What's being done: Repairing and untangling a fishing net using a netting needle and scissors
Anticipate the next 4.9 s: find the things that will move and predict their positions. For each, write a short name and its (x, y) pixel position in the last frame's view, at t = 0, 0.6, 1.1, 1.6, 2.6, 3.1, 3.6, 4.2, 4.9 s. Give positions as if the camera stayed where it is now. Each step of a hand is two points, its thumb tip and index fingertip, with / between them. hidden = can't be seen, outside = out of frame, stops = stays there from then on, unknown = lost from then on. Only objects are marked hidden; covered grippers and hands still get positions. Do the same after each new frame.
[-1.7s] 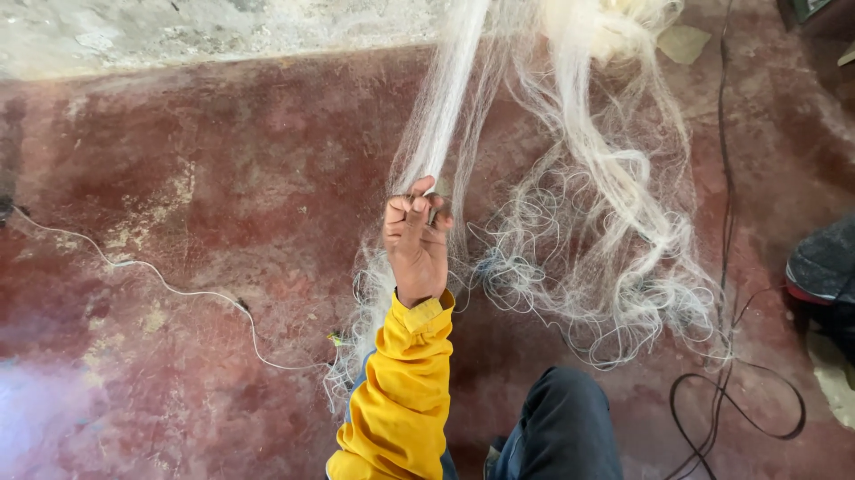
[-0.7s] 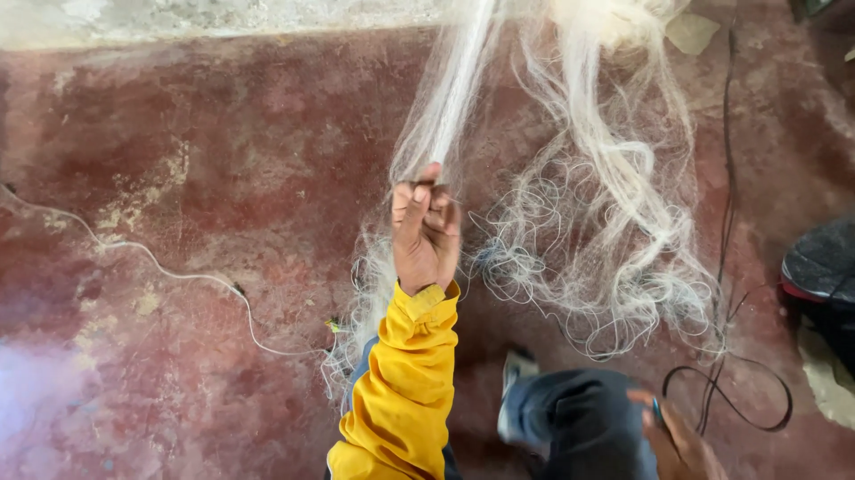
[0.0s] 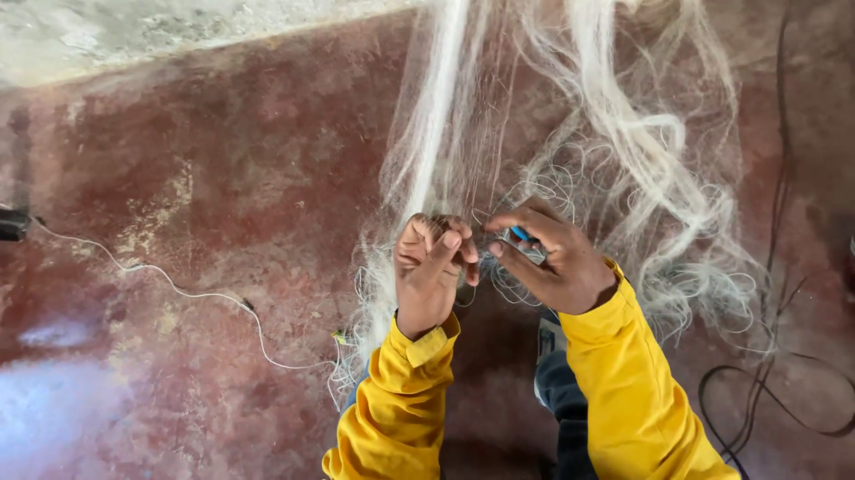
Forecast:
blue netting needle: (524, 237) (539, 244) (510, 233) (539, 235) (548, 223) (571, 206) (512, 253) (513, 246) (531, 231)
left hand: (455, 237)/(438, 251) (460, 237)/(443, 243) (463, 241)/(445, 252) (459, 244)/(451, 251) (490, 233)/(460, 252) (449, 225)/(428, 251) (446, 232)/(434, 241) (448, 228)/(430, 246) (443, 221)/(418, 242)
right hand: (496, 250)/(485, 226) (512, 250)/(511, 246) (518, 238)/(505, 217) (530, 238)/(501, 212) (561, 225)/(551, 216) (569, 214)/(560, 207) (485, 255)/(477, 241) (482, 255)/(480, 240) (502, 246)/(500, 243)

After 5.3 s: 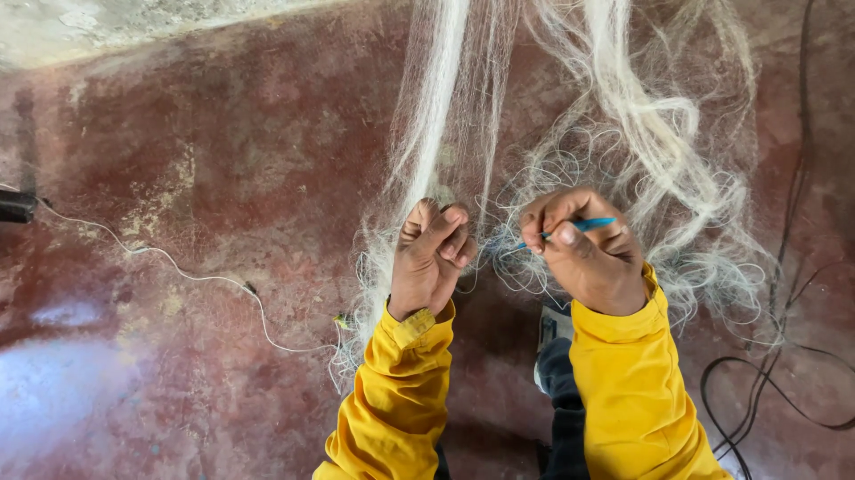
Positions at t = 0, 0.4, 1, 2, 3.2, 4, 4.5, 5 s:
blue netting needle: (577, 228) (579, 225) (587, 221) (583, 224) (547, 233) (554, 214) (571, 197) (531, 227)
left hand: (453, 213)/(424, 237) (452, 217)/(423, 239) (452, 221)/(423, 240) (439, 206)/(416, 238) (440, 208)/(413, 239) (458, 214)/(435, 244) (469, 218)/(446, 238) (470, 230)/(447, 248)
right hand: (560, 232)/(552, 225) (574, 219)/(568, 213) (585, 236)/(588, 206) (541, 228)/(556, 207) (505, 220)/(507, 201) (523, 212)/(513, 213) (543, 197)/(534, 203) (504, 213)/(498, 212)

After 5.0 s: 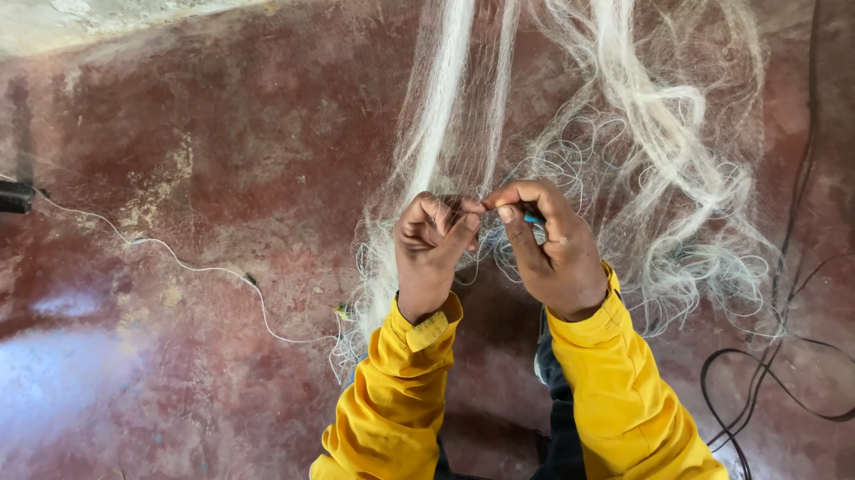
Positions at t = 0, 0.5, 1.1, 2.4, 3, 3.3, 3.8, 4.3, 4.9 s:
white fishing net: (434, 131) (430, 132) (415, 130) (378, 125) (369, 130) (376, 131) (375, 127) (374, 128) (382, 131)
blue netting needle: (532, 219) (523, 224) (507, 219) (476, 375) (515, 215) (501, 223) (589, 237) (577, 241) (498, 325)
left hand: (470, 221)/(446, 240) (474, 226)/(441, 248) (464, 218)/(430, 246) (458, 230)/(422, 214) (405, 202)/(444, 214) (402, 194)/(456, 220) (406, 189)/(464, 195) (428, 195)/(445, 190) (461, 204)/(455, 208)
right hand: (504, 205)/(498, 203) (498, 205)/(492, 203) (481, 214)/(477, 193) (461, 408)/(431, 372) (511, 208)/(495, 186) (508, 218)/(498, 206) (618, 247)/(603, 236) (551, 259)/(549, 249) (479, 339)/(494, 332)

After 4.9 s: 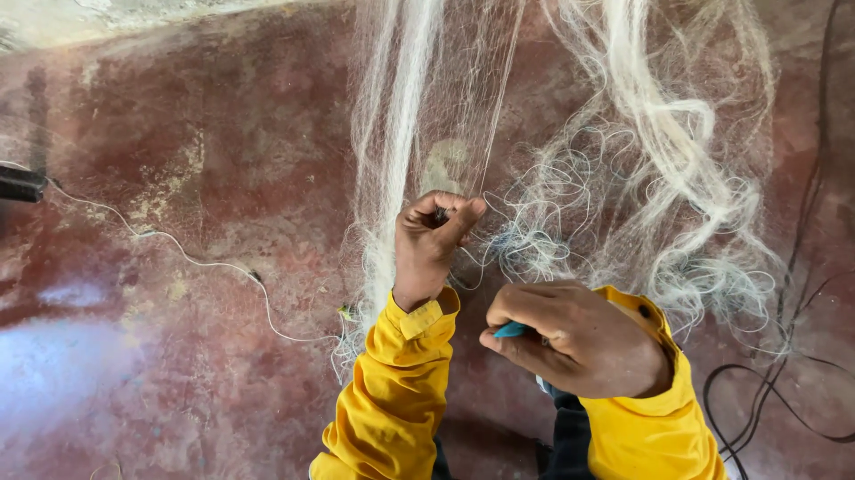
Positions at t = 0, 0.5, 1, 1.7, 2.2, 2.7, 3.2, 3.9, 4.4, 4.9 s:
white fishing net: (402, 133) (410, 137) (415, 131) (413, 123) (412, 126) (432, 124) (437, 122) (425, 123) (434, 128) (444, 129)
blue netting needle: (512, 331) (460, 349) (523, 232) (522, 233) (518, 229) (524, 225) (509, 225) (578, 230) (576, 256) (639, 220)
left hand: (478, 209)/(470, 213) (480, 249)/(463, 209) (443, 219)/(476, 207) (428, 213)/(481, 204) (428, 204)/(482, 203) (424, 206)/(473, 202) (437, 203)/(487, 199) (472, 211)/(475, 195) (470, 211)/(471, 201) (487, 215)/(484, 206)
right hand: (492, 343)/(507, 337) (479, 344)/(448, 343) (508, 236)/(509, 224) (519, 228)/(519, 225) (514, 229)/(517, 222) (518, 222)/(521, 216) (509, 231)/(500, 207) (542, 243)/(536, 202) (544, 267)/(538, 269) (612, 228)/(599, 228)

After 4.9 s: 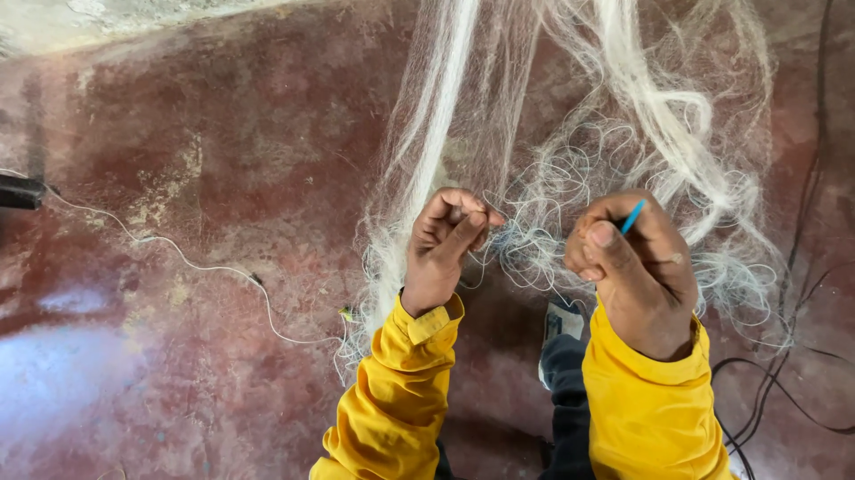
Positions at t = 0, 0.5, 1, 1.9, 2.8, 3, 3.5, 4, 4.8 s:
white fishing net: (436, 133) (441, 132) (450, 137) (453, 126) (441, 130) stops
blue netting needle: (629, 221) (570, 188) (542, 170) (682, 162) (500, 207) (500, 218) (615, 204) (623, 182) (491, 253)
left hand: (480, 218)/(477, 209) (480, 217)/(484, 204) (484, 227)/(483, 227) (391, 209)/(392, 209) (452, 210)/(434, 222) (453, 214)/(440, 218) (427, 206)/(432, 206) (414, 208)/(419, 211) (418, 203)/(426, 211)
right hand: (603, 230)/(590, 230) (580, 197)/(542, 188) (546, 186)/(546, 166) (686, 174)/(672, 154) (493, 206)/(486, 191) (492, 219)/(485, 199) (647, 207)/(636, 191) (636, 189)/(616, 175) (484, 251)/(468, 243)

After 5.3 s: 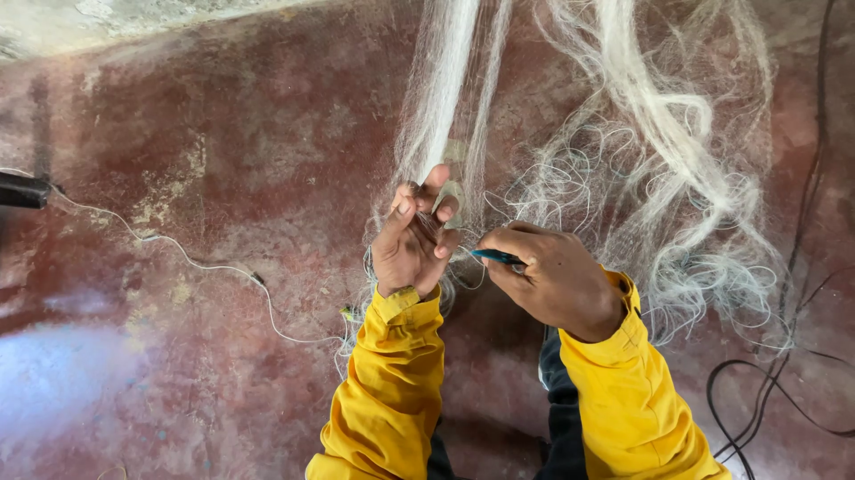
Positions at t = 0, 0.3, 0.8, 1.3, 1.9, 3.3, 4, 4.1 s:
white fishing net: (436, 127) (438, 129) (441, 130) (438, 126) (448, 122) (452, 120) (445, 119) (443, 119)
blue netting needle: (498, 256) (506, 257) (511, 260) (519, 277) (518, 283) (645, 171) (562, 189) (569, 191)
left hand: (409, 201)/(411, 202) (409, 198)/(413, 202) (410, 196)/(412, 198) (438, 200)/(449, 189) (472, 205)/(469, 194) (446, 170)/(470, 186) (428, 178)/(445, 179) (424, 177)/(442, 176)
right hand: (494, 257)/(482, 259) (502, 257)/(491, 262) (509, 258)/(492, 262) (512, 279)/(496, 279) (509, 304)/(484, 272) (640, 183)/(633, 165) (535, 200)/(529, 197) (536, 202)/(531, 199)

